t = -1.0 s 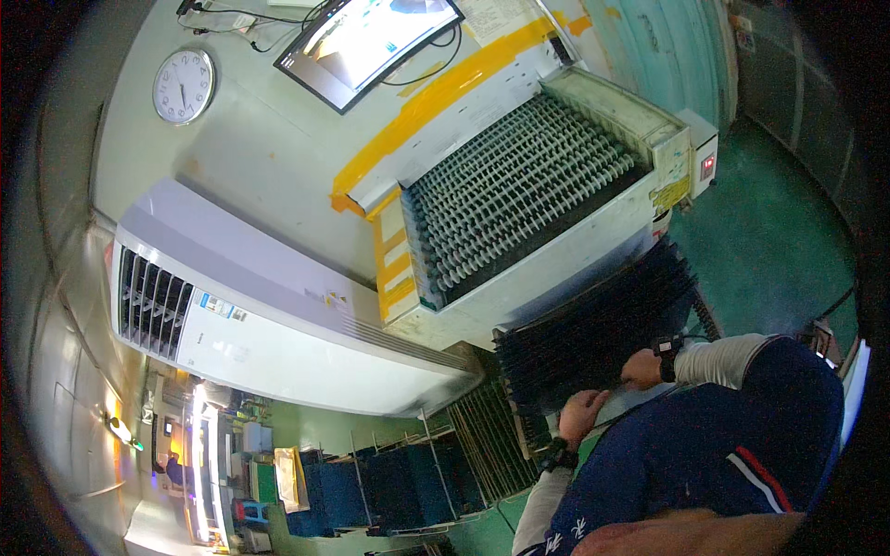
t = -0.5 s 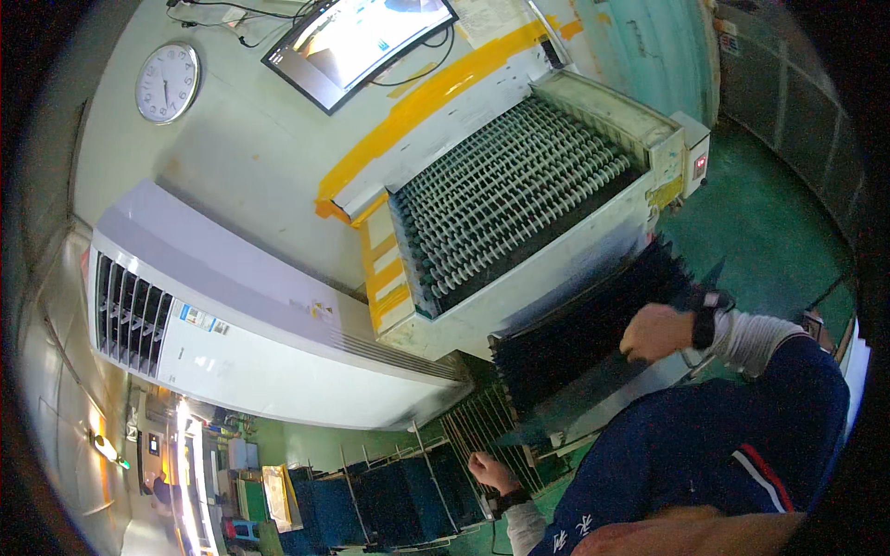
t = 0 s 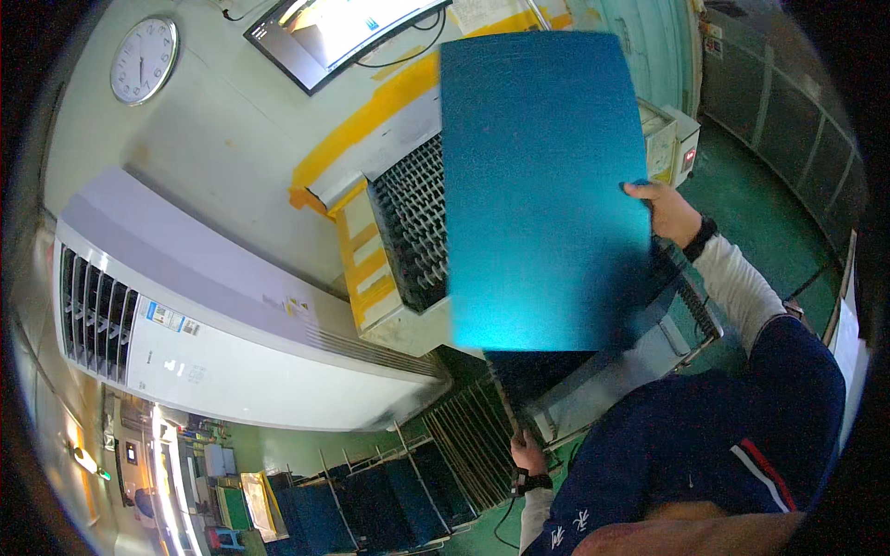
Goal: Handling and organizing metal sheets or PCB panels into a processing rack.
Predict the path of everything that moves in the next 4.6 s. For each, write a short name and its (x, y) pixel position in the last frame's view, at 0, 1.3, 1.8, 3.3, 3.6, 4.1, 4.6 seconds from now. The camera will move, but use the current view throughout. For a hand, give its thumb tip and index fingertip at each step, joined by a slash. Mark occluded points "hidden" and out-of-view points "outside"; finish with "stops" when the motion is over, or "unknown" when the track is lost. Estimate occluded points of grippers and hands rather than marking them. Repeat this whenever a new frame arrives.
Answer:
blue PCB panel: (542, 197) (483, 175) (466, 150) stops
blue PCB panel: hidden hidden hidden (462, 280) (555, 233) (533, 220) (525, 192)
left hand: (525, 433)/(518, 435) (518, 430)/(499, 429) (596, 378)/(585, 365) (470, 383)/(446, 373) (540, 329)/(535, 320) (523, 285)/(531, 282) (519, 245)/(534, 251)
right hand: (627, 190)/(616, 193) (514, 205)/(513, 191) (518, 212)/(516, 202) (679, 246)/(684, 251) (684, 247)/(690, 251) (686, 238)/(691, 247) (691, 176)/(685, 188)

